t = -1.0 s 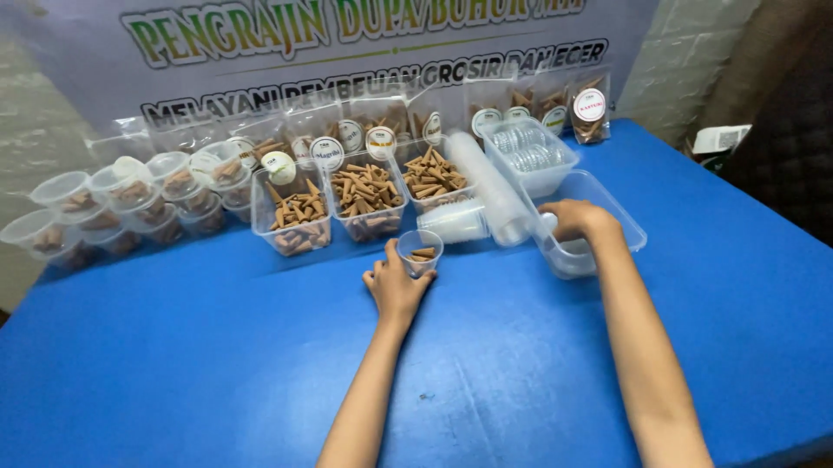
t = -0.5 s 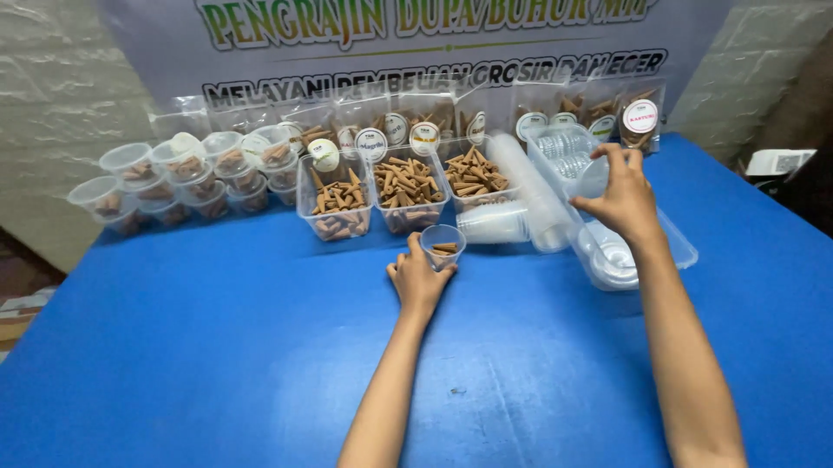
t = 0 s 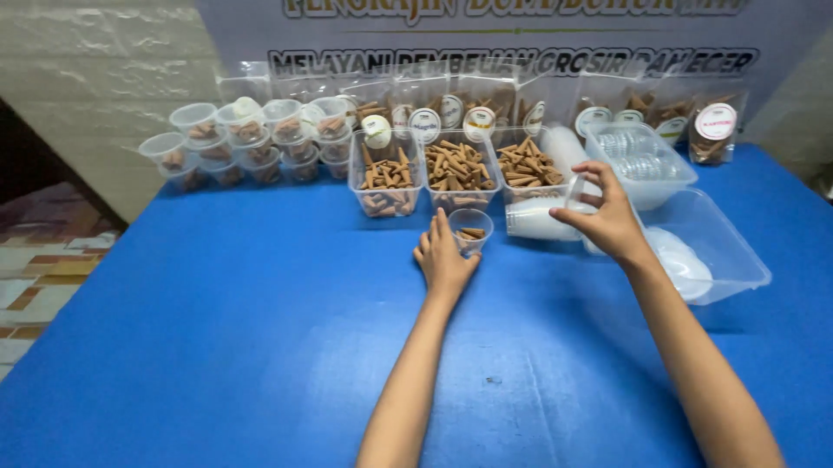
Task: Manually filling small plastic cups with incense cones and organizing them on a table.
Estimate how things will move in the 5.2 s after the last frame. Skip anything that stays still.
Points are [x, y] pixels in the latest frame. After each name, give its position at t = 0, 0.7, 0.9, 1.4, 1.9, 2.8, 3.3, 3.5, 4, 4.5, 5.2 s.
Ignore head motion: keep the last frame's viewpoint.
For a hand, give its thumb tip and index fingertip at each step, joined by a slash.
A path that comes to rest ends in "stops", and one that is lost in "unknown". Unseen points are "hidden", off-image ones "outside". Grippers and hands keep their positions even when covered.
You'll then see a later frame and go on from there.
clear round plastic lid: [575, 196] [505, 236] [489, 240] [459, 230] [461, 229] [463, 224] [474, 221] [470, 222] [473, 221] [478, 215] [480, 218]
clear round plastic lid: [578, 196] [514, 232] [582, 196] [688, 214] [657, 249] stops
left hand: [477, 261]/[441, 211] [526, 272]/[502, 209] [515, 264]/[488, 207] [491, 247]/[446, 203] [488, 244]/[441, 199] [457, 208]/[456, 207] [453, 203]/[450, 202] [463, 202]/[462, 200] [464, 205]/[462, 212] [458, 200]/[457, 199] [464, 200]/[467, 194]
right hand: [554, 210]/[577, 163] [510, 243]/[505, 201] [558, 212]/[565, 168] [649, 223]/[669, 205] [518, 213]/[522, 199] [463, 201]/[459, 201] [476, 189]/[471, 192] [471, 195]/[468, 199] [476, 188]/[472, 198] [482, 187]/[476, 197] [484, 191]/[482, 200]

